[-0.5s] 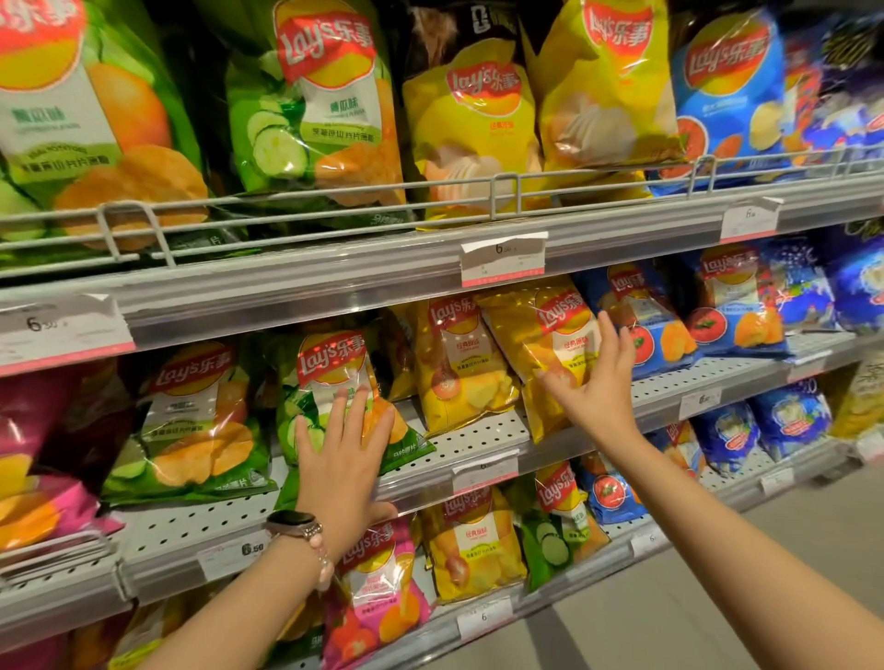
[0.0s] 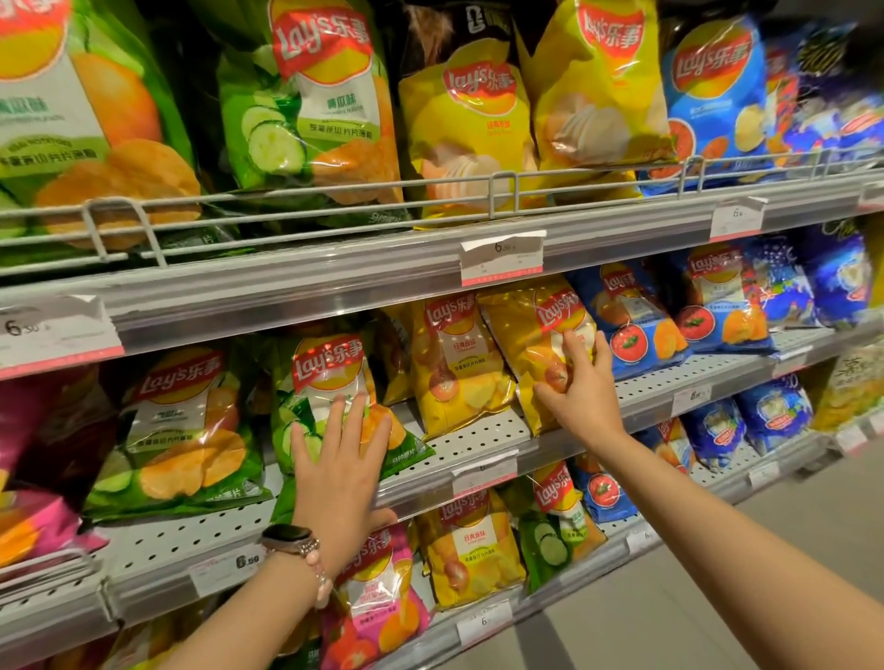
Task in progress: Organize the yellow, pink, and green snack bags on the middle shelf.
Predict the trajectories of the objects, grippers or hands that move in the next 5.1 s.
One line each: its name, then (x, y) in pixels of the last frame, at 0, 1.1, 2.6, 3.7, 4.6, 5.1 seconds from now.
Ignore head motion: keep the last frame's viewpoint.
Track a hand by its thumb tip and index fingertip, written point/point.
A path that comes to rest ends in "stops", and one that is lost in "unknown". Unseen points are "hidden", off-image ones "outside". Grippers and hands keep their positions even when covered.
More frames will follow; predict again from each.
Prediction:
pink Lay's chip bag: (370, 597) (370, 597) (322, 611) outside outside (294, 660)
green cucumber Lay's chip bag: (552, 519) (552, 519) (520, 533) (368, 572) (400, 549) (400, 549)
yellow Lay's chip bag: (141, 645) (141, 645) (141, 645) (141, 645) (141, 645) (162, 651)
left hand: (396, 526)/(378, 420) (432, 647)/(421, 570) (345, 628)/(265, 583) outside/(151, 649) outside/(178, 656) outside
right hand: (537, 380)/(567, 328) (566, 493)/(570, 465) (521, 559)/(553, 510) (349, 596)/(403, 553) outside/(305, 625) (305, 657)/(316, 610)

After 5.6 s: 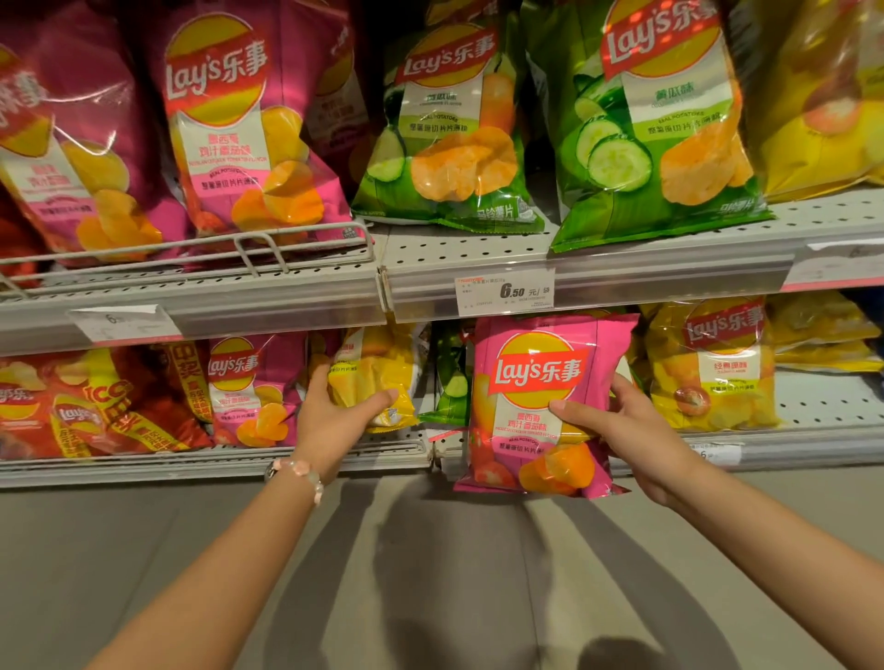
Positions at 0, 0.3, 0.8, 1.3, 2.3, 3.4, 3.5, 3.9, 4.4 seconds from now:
pink Lay's chip bag: (541, 403) (511, 396) (383, 376) (362, 374) (380, 369) stops
yellow Lay's chip bag: (373, 376) (340, 400) (217, 468) (202, 462) (356, 434) (847, 379) (871, 373) outside (843, 360)
left hand: (392, 391)/(326, 358) (348, 442)/(296, 383) (239, 542)/(178, 456) (224, 536)/(155, 457) (382, 510)/(306, 414) (758, 328)/(808, 231) (751, 323)/(828, 210) (713, 273)/(802, 207) (717, 276)/(800, 207)
right hand: (551, 403)/(561, 370) (518, 386)/(527, 361) (389, 357)/(398, 339) (365, 353)/(384, 343) (326, 430)/(398, 386) (863, 381)/(883, 325) outside outside (870, 352)/outside

